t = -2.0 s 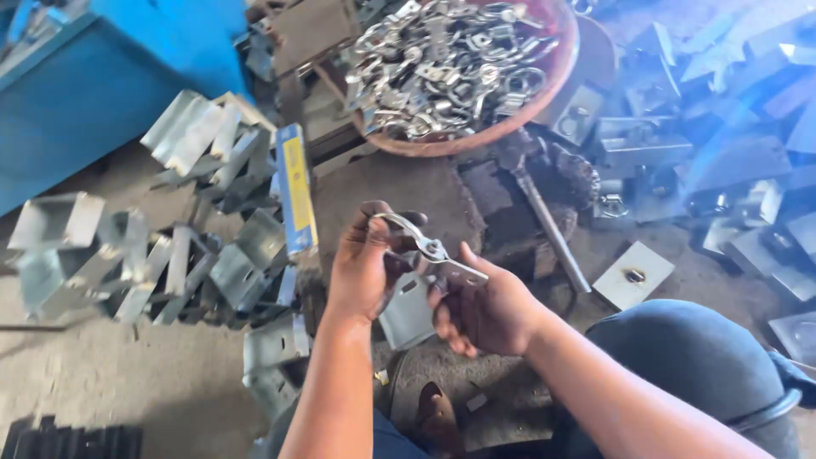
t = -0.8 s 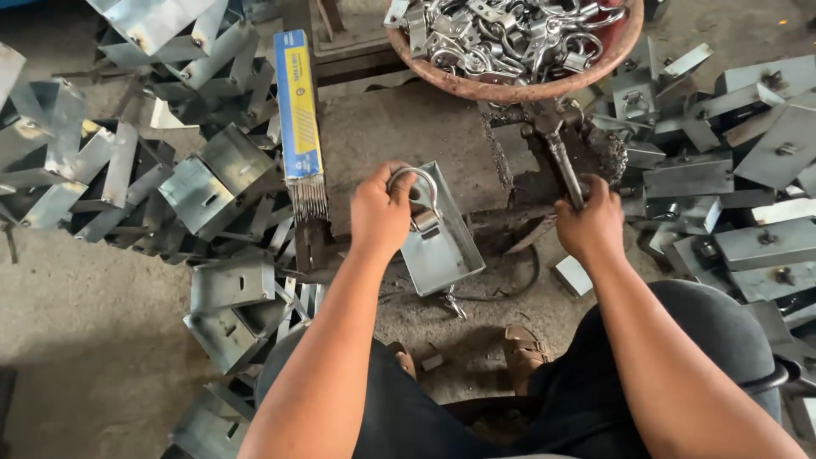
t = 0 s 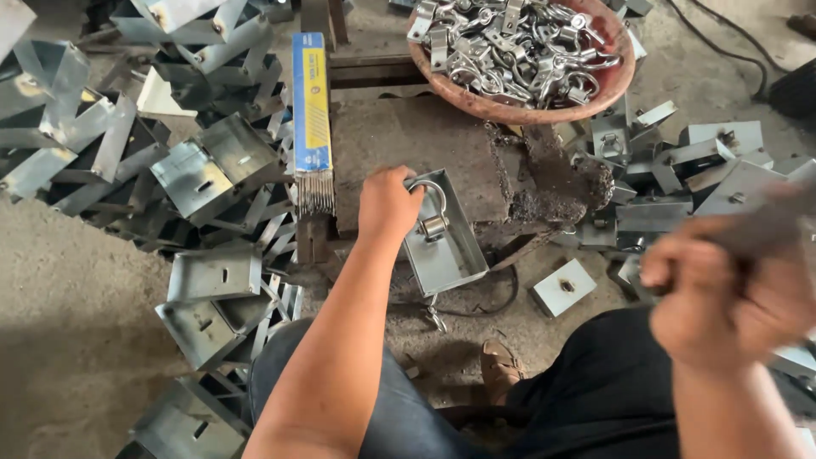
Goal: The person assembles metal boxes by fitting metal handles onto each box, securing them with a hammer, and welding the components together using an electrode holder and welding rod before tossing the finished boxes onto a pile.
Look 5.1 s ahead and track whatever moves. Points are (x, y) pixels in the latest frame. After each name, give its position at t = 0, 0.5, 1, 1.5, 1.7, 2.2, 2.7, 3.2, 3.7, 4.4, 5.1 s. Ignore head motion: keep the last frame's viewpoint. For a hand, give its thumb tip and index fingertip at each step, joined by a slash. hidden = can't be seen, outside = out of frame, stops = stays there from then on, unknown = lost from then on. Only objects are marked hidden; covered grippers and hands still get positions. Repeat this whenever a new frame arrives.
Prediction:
open galvanized metal box with slot: (444, 237) (444, 237) (438, 163) (406, 189) stops
chrome ring handle with strap: (431, 212) (430, 208) (422, 138) (402, 177) (400, 168) (403, 169) (399, 166) (403, 174) stops
steel hammer: (759, 229) (524, 233) (570, 194) (568, 218) stops
black electrode holder with welding rod: (737, 394) (737, 394) (737, 394) (737, 394) (737, 394) (737, 394) (740, 384) (721, 215) (559, 214) (527, 219) (520, 228)
left hand: (420, 186)/(412, 173) (414, 186)/(405, 180) (427, 195)/(422, 196) (405, 180)/(400, 162) (401, 170)/(397, 167) (405, 167)/(404, 163) (399, 168)/(397, 161) (386, 166)/(386, 160) (392, 176)/(390, 167) stops
right hand: (674, 254)/(688, 215) (537, 286)/(548, 253) (581, 245)/(583, 215) (589, 250)/(602, 227) (692, 282)/(706, 275) (721, 405)/(712, 407) (751, 389)/(721, 380) (731, 221)/(703, 212) (518, 222)/(538, 205) (481, 239)/(509, 209) (474, 252)/(503, 216)

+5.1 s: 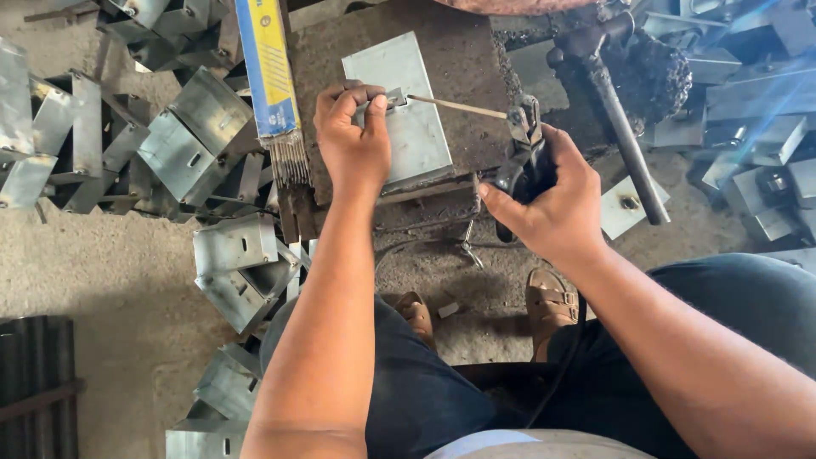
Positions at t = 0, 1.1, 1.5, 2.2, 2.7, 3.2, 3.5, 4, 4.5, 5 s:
black electrode holder with welding rod: (524, 166) (526, 162) (540, 156) (521, 166) (524, 167) (548, 143) (533, 158) (529, 160) (533, 160) (609, 107)
right hand: (487, 189)/(527, 132) (489, 188)/(519, 150) (493, 178)/(530, 126) (485, 187)/(521, 145) (485, 185)/(515, 153) (501, 170)/(541, 120) (492, 177)/(532, 123) (489, 182)/(525, 145) (488, 180)/(519, 141) (539, 137)/(585, 90)

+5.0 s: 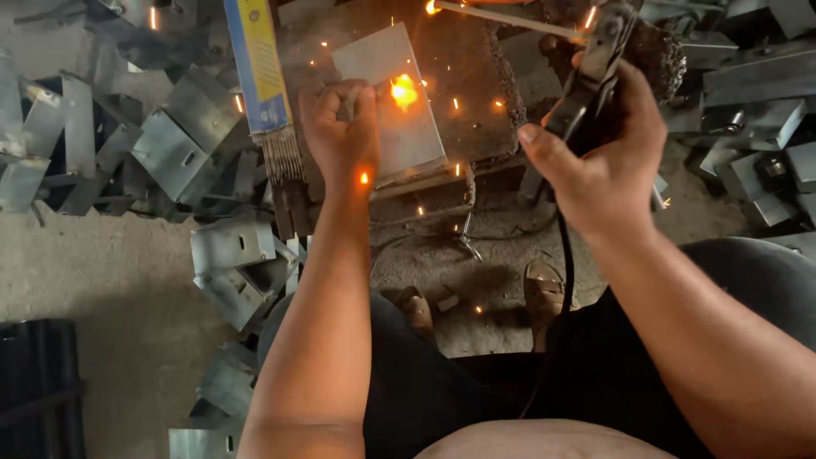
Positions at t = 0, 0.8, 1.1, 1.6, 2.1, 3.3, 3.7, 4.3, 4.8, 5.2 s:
open galvanized metal box with slot: (391, 105) (408, 116) (414, 110) (410, 121) (418, 125) (421, 118) stops
chrome ring handle with strap: (385, 93) (398, 100) (405, 95) (402, 95) (402, 97) (419, 115) stops
black electrode holder with welding rod: (583, 96) (721, 100) (752, 100) (746, 70) (646, 96) (552, 118) (548, 122) (557, 118) (559, 120) (549, 120)
left hand: (367, 93)/(362, 92) (462, 170)/(373, 150) (465, 161)/(380, 140) (367, 197)/(448, 161) (383, 184)/(349, 122) (488, 289)/(477, 255) (480, 286)/(471, 253) (481, 286)/(475, 251) stops
right hand: (527, 129)/(574, 79) (700, 49)/(738, 7) (729, 62)/(764, 4) (714, 57)/(737, 22) (609, 102)/(648, 55) (515, 155)/(545, 99) (520, 156)/(550, 81) (522, 152)/(547, 95) (519, 158)/(545, 108) (515, 152)/(540, 126)

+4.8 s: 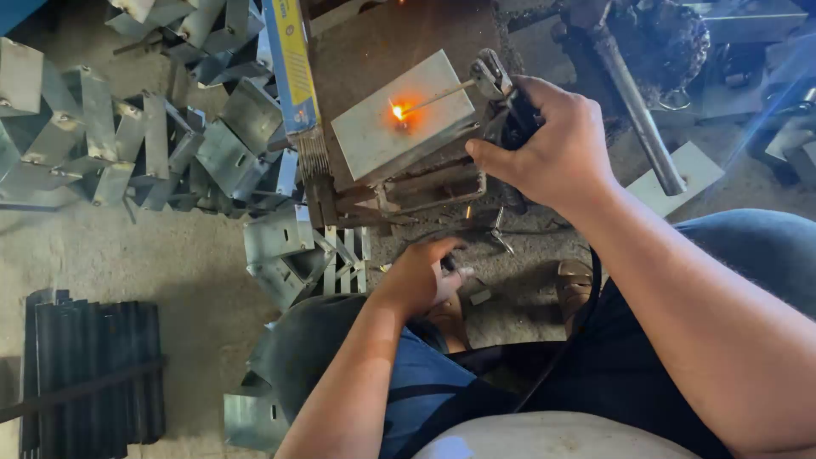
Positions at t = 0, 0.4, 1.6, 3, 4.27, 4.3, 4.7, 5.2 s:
black electrode holder with welding rod: (513, 112) (502, 114) hidden (427, 235) (414, 244) (401, 249) (410, 231) (417, 225)
left hand: (468, 274)/(464, 243) (470, 272)/(465, 242) (475, 287)/(465, 253) (477, 291)/(477, 268) (481, 282)/(490, 244) (481, 278)/(493, 241) (478, 292)/(483, 272) (485, 305)/(482, 263)
right hand: (476, 151)/(500, 102) (471, 146)/(495, 120) (453, 222)/(455, 177) (425, 263)/(420, 206) (424, 265)/(404, 231) (416, 273)/(395, 230) (408, 261)/(391, 201) (407, 247)/(399, 197)

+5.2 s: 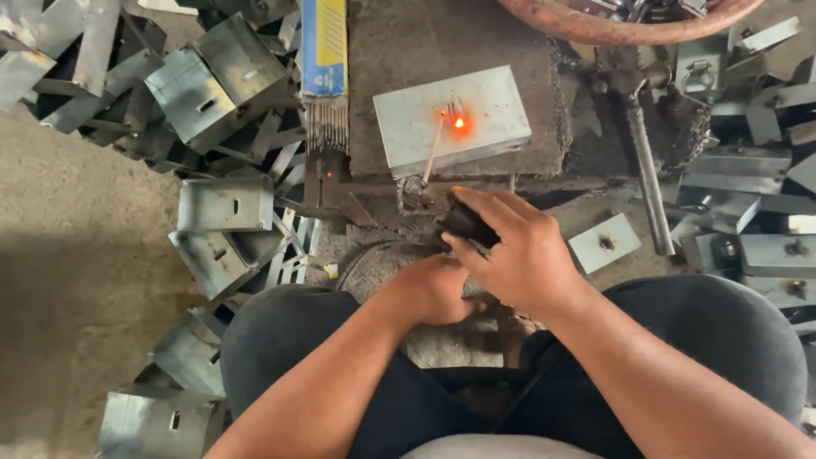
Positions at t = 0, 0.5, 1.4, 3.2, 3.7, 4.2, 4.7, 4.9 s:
open galvanized metal box with slot: (451, 120) (451, 120) (451, 120) (465, 130) (441, 159) outside hidden hidden
chrome ring handle with strap: (454, 115) (454, 115) (454, 115) (461, 129) (470, 175) outside hidden hidden
black electrode holder with welding rod: (464, 219) (462, 215) (476, 219) hidden outside stops
left hand: (478, 311)/(477, 270) (483, 303)/(483, 277) (485, 304)/(481, 265) (415, 189)/(389, 87) (423, 187)/(466, 101) outside (554, 258)/(590, 246) (467, 296)/(491, 275)
right hand: (451, 239)/(460, 187) (451, 235)/(457, 180) (459, 228)/(475, 174) outside (729, 378)/(717, 389) (783, 384)/(763, 386) (588, 382)/(621, 313) (567, 303)/(571, 237)

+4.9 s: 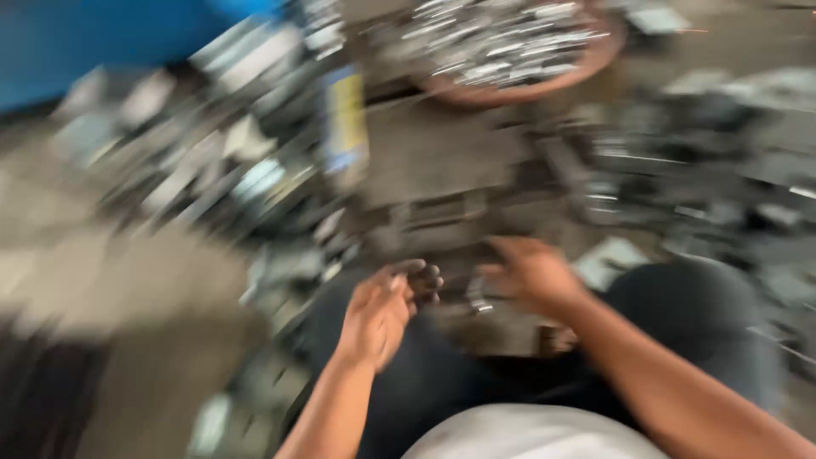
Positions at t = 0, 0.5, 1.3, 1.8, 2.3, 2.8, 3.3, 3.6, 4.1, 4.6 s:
open galvanized metal box with slot: hidden (237, 455) (301, 266) (418, 220) (420, 254) stops
chrome ring handle with strap: hidden hidden hidden hidden (519, 66) (512, 57) (473, 148) (446, 181) (414, 198) (422, 203)
left hand: (396, 279)/(418, 265) (199, 436)/outside (260, 264)/(274, 265) (457, 202)/(435, 216) (523, 75)/(512, 70) (529, 62)/(503, 69) (446, 103)/(451, 104) (397, 144)/(426, 143) (387, 171)/(392, 177) (399, 167)/(403, 162)
right hand: (507, 294)/(493, 237) (480, 256)/(486, 240) (485, 195)/(482, 196) (485, 206)/(486, 204) (466, 230)/(468, 214) (488, 208)/(484, 204) (507, 175)/(494, 177) (503, 198)/(492, 179) (446, 243)/(441, 218) (443, 240)/(455, 257)

